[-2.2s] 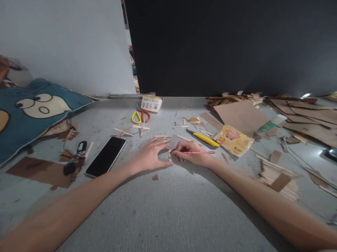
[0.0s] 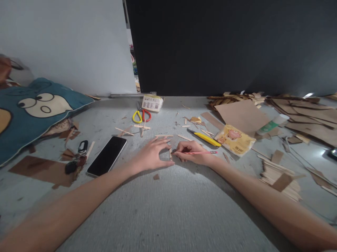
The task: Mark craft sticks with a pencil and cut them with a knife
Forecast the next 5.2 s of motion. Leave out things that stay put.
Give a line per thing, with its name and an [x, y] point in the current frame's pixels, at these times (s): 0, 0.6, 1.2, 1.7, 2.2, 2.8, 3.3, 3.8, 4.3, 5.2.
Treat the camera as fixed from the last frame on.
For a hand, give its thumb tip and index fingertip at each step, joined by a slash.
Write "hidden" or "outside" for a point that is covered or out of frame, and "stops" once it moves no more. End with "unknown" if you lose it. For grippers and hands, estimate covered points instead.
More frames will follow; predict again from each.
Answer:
pink pencil: [194, 153] [194, 152] [193, 152] [194, 152] [194, 153] [195, 152] [197, 150] [197, 149] [196, 139] [190, 145]
left hand: [174, 165]/[172, 151] [174, 164]/[173, 150] [174, 165]/[172, 150] [174, 165]/[172, 150] [174, 165]/[173, 150] [174, 164]/[173, 150] [174, 164]/[173, 144] [170, 153]/[166, 150] [158, 160]/[160, 155] [171, 162]/[174, 156]
right hand: [174, 154]/[181, 157] [173, 153]/[181, 156] [173, 153]/[180, 156] [173, 153]/[180, 156] [174, 153]/[181, 156] [173, 153]/[180, 156] [176, 147]/[176, 149] [178, 143]/[177, 143] [179, 142]/[180, 145] [174, 152]/[178, 156]

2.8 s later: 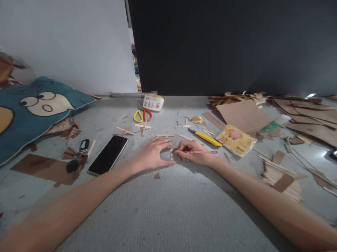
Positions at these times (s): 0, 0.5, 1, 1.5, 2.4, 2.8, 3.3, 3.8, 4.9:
pink pencil: [195, 152] [198, 150] [198, 148] [197, 139] [190, 145] stops
wooden craft stick: [172, 154] [171, 153] [167, 157] [165, 155] [172, 154] stops
left hand: [175, 164]/[174, 149] [175, 164]/[174, 144] [171, 152]/[167, 150] [159, 159]/[161, 154] [171, 162]/[175, 155] [171, 164]/[173, 158] [172, 165]/[173, 157] [172, 165]/[173, 157] [175, 165]/[175, 153]
right hand: [174, 153]/[181, 156] [177, 147]/[177, 148] [179, 143]/[177, 143] [180, 142]/[181, 144] [175, 151]/[179, 156] [173, 149]/[178, 154] stops

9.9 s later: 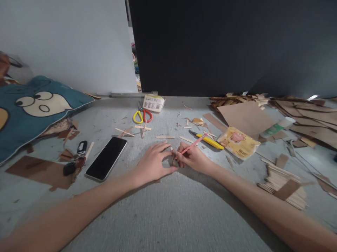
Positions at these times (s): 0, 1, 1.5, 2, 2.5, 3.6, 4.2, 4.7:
pink pencil: [191, 146] [191, 145] [191, 146] [191, 145] [191, 146] [197, 143] [192, 146] [191, 146]
left hand: [177, 169]/[175, 158] [177, 170]/[175, 156] [176, 169]/[176, 156] [177, 169]/[176, 156] [177, 169]/[176, 156] [174, 167]/[172, 147] stops
right hand: [174, 153]/[180, 157] [173, 152]/[180, 157] [173, 152]/[180, 157] [173, 152]/[180, 157] [173, 152]/[180, 157] [180, 145]/[186, 151] [174, 153]/[179, 156] [173, 152]/[179, 156]

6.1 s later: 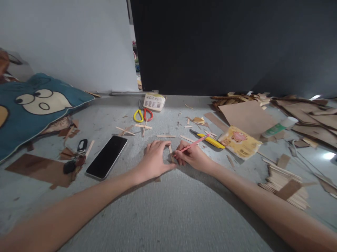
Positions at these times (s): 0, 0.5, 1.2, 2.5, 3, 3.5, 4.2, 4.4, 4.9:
pink pencil: [191, 145] [190, 145] [202, 140] [208, 135] [214, 134] [210, 134] [194, 166] [188, 164] [188, 161]
wooden craft stick: [166, 137] [166, 137] [166, 137] [166, 137] [172, 145] [172, 150] [173, 150] [173, 152] [174, 153]
left hand: [173, 165]/[172, 146] [174, 165]/[172, 146] [175, 166]/[176, 146] [163, 149]/[168, 143] [169, 152]/[175, 145] [176, 158]/[174, 143] [173, 163]/[170, 144] [173, 163]/[171, 144] [161, 155]/[169, 150]
right hand: [174, 151]/[179, 156] [174, 152]/[179, 156] [182, 140]/[186, 148] [193, 131]/[196, 140] [197, 127]/[200, 137] [192, 130]/[196, 139] [180, 155]/[175, 154] [177, 158]/[173, 153] [179, 154]/[175, 148]

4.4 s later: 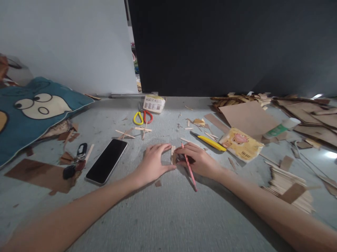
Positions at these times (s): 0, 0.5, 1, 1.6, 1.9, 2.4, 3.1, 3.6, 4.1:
pink pencil: [190, 168] [189, 164] [188, 169] [189, 171] [190, 171] [208, 155] [204, 154] [205, 158] [206, 158]
left hand: [174, 166]/[172, 147] [161, 159]/[170, 153] [160, 158]/[170, 162] [172, 164]/[174, 153] [174, 165]/[176, 150] [174, 168]/[176, 155] [176, 167]/[174, 153] [177, 169]/[177, 152] [177, 169]/[178, 156]
right hand: [178, 162]/[174, 157] [180, 157]/[176, 151] [178, 160]/[175, 157] [177, 161]/[174, 157] [177, 161]/[175, 158] [185, 153]/[181, 155] [182, 149]/[187, 153] [182, 152]/[187, 156] [183, 152]/[188, 157]

